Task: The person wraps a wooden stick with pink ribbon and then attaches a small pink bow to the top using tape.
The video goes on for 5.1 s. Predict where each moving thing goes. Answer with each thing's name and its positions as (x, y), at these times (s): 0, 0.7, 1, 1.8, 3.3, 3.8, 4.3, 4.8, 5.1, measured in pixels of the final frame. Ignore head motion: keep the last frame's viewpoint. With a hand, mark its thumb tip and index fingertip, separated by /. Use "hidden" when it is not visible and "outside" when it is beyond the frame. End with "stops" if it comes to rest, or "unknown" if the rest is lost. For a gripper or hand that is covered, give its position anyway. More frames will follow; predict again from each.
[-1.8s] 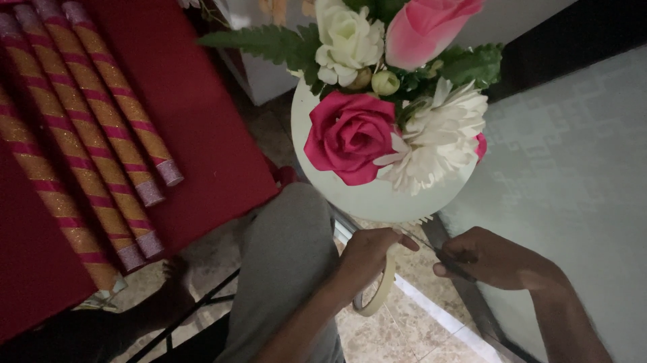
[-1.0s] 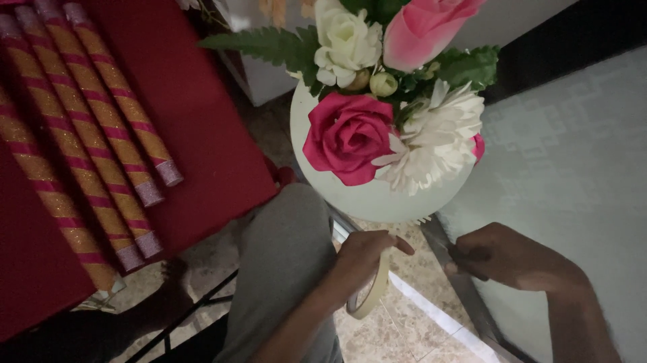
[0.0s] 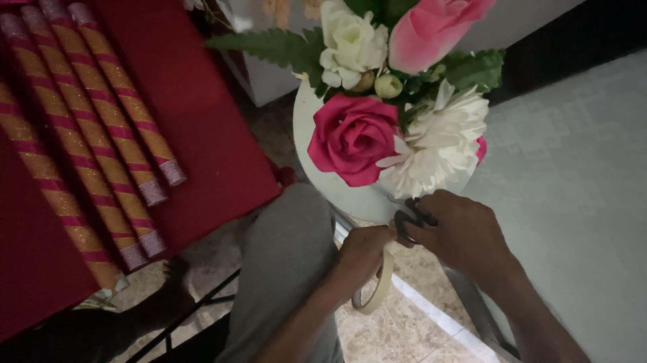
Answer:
black-handled scissors: (404, 213) (412, 213) (447, 262) (432, 260) (418, 216) (398, 210) (415, 212) (433, 269) (426, 265)
left hand: (395, 230)/(398, 255) (394, 236)/(403, 249) (369, 261)/(409, 252) (380, 252)/(412, 253) (382, 232)/(397, 245) (390, 229)/(388, 250) (383, 238)/(397, 249) (380, 234)/(401, 258) (385, 234)/(404, 257)
right hand: (403, 226)/(426, 224) (407, 225)/(429, 234) (427, 278)/(467, 276) (420, 272)/(465, 269) (416, 235)/(433, 231) (392, 226)/(416, 222) (402, 221)/(417, 227) (419, 284)/(457, 287) (411, 275)/(449, 279)

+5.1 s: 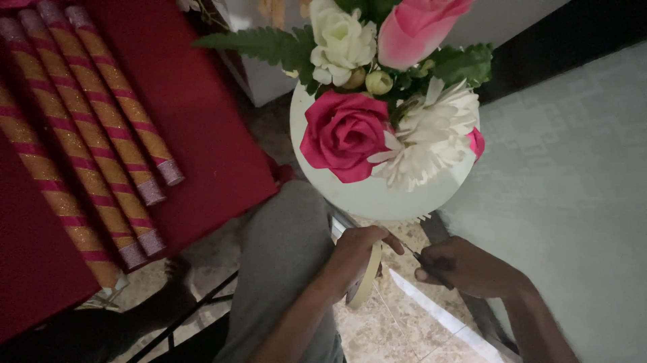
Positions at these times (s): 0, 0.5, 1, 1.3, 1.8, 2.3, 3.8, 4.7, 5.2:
roll of masking tape: (365, 274) (366, 275) (361, 278) (361, 274) (361, 270) (361, 269) (360, 267) (353, 288) (249, 322)
black-handled scissors: (425, 263) (423, 260) (430, 262) (450, 251) (430, 224) (400, 207) (420, 261) (433, 270) (386, 206)
left hand: (382, 233)/(402, 255) (384, 231)/(401, 255) (379, 235)/(398, 259) (378, 230)/(398, 256) (378, 225)/(397, 250) (382, 221)/(401, 238) (374, 229)/(394, 252) (382, 250)/(397, 281) (264, 280)/(291, 290)
right hand: (410, 273)/(448, 276) (410, 270)/(449, 272) (419, 275)/(461, 270) (435, 264)/(466, 270) (424, 233)/(461, 230) (398, 224)/(412, 215) (406, 272)/(445, 277) (425, 290)/(462, 283) (385, 226)/(402, 230)

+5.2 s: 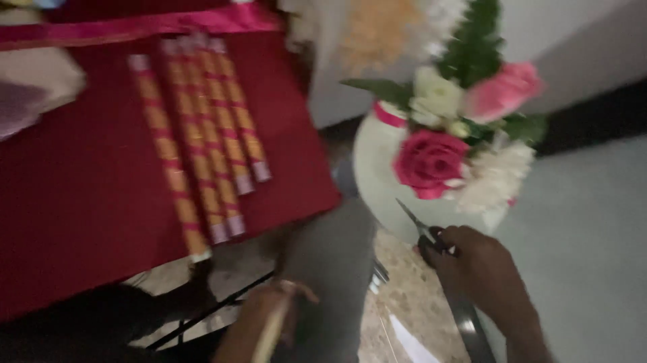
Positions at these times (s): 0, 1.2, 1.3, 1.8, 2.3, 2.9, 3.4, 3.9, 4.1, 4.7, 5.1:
roll of masking tape: (273, 328) (24, 235) (28, 234) (14, 236) stops
black-handled scissors: (427, 234) (298, 168) stops
gold stick with pink spiral ribbon: (169, 158) (166, 171) (167, 170) (187, 186) outside outside (26, 258) (50, 233) (45, 240) (30, 258) (25, 242)
small pink glitter ribbon strip: (18, 106) (18, 106) (18, 106) (18, 106) (18, 106) (16, 85) (27, 181) (79, 171) (75, 170) (89, 154) (66, 157)
left hand: (296, 289)/(317, 304) (38, 189)/(1, 154) (46, 190)/outside (24, 248)/(16, 251) outside/(52, 323) outside outside (76, 180)/(78, 205) (82, 196)/(94, 194) outside/(77, 170) (12, 158)/(74, 185)
right hand: (424, 251)/(437, 258) (175, 220)/(205, 203) (173, 221)/(207, 220) (206, 235)/(231, 227) (70, 281)/(90, 275) (54, 102)/(48, 100) (38, 182)/(51, 185) (72, 180)/(79, 169) (75, 170)/(65, 164) (85, 149)/(87, 143) (64, 152)/(65, 145)

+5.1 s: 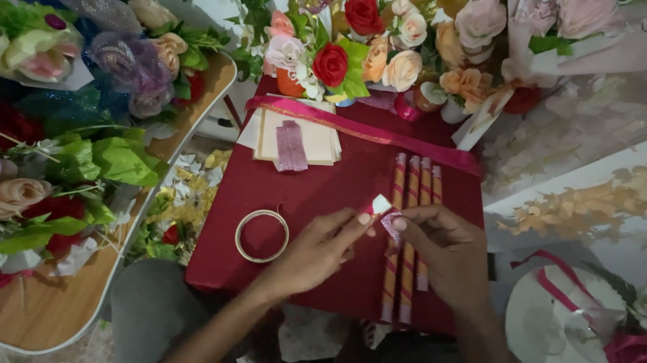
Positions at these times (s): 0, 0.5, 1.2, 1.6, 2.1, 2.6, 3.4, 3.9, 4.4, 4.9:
gold stick with pink spiral ribbon: (323, 260) (325, 263) (329, 257) (307, 282) (343, 317) (355, 331) outside outside outside outside
small pink glitter ribbon strip: (391, 226) (383, 230) (377, 236) (368, 266) (386, 320) (402, 338) (424, 357) outside outside outside
left hand: (368, 214)/(373, 241) (364, 225)/(366, 254) (372, 235)/(332, 256) (352, 272)/(335, 296) (373, 318)/(352, 349) (392, 335)/outside (421, 357)/outside outside outside outside
right hand: (396, 224)/(395, 219) (386, 229)/(388, 223) (380, 234)/(379, 211) (463, 334)/(469, 326) outside outside outside outside outside outside/(390, 362)

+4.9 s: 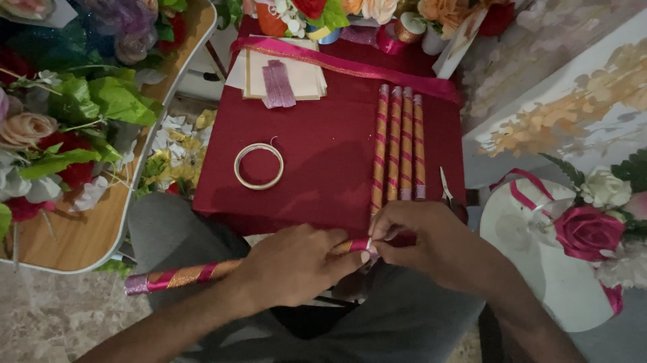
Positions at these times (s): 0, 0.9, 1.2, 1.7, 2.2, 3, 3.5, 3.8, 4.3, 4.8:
gold stick with pink spiral ribbon: (253, 265) (259, 273) (305, 265) (324, 229) (309, 191) (323, 192) (319, 196) (319, 196) (320, 200) (325, 202)
small pink glitter ribbon strip: (373, 252) (374, 255) (375, 241) (379, 175) (359, 125) (368, 139) (360, 142) stops
left hand: (367, 254)/(334, 272) (365, 259)/(331, 274) (364, 235)/(330, 257) (369, 174)/(350, 215) (347, 126)/(335, 166) (363, 141)/(355, 179) (348, 131)/(339, 172) (345, 132)/(337, 174) (345, 137)/(338, 178) (348, 134)/(349, 183)
right hand: (374, 246)/(373, 247) (371, 251)/(363, 249) (382, 248)/(364, 226) (380, 184)/(380, 192) (360, 133)/(365, 144) (366, 146)/(359, 140) (368, 147)/(369, 151) (366, 145)/(367, 154) (363, 149)/(364, 156) (362, 148)/(352, 138)

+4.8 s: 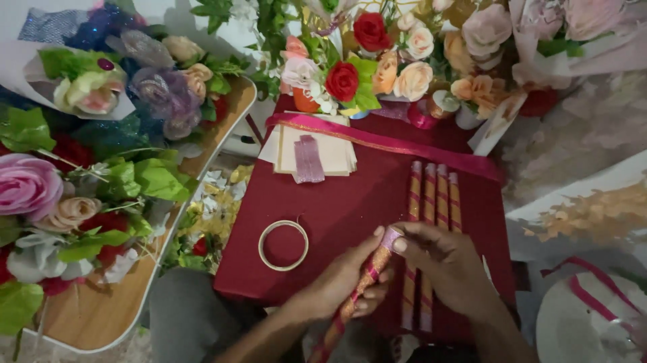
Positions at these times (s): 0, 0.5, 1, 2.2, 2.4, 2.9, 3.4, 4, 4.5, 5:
left hand: (380, 225)/(380, 280) (385, 234)/(373, 275) (376, 225)/(366, 270) (388, 235)/(380, 276) (383, 231)/(373, 276) (373, 224)/(366, 271) (371, 228)/(361, 274) (388, 237)/(382, 276) (382, 234)/(372, 274) (380, 231)/(369, 274)
right hand: (396, 243)/(384, 229) (393, 245)/(384, 232) (394, 241)/(395, 250) (394, 244)/(384, 232) (392, 243)/(383, 231) (397, 238)/(394, 248) (392, 242)/(390, 251) (394, 243)/(385, 231) (398, 242)/(393, 244) (399, 241)/(393, 245)

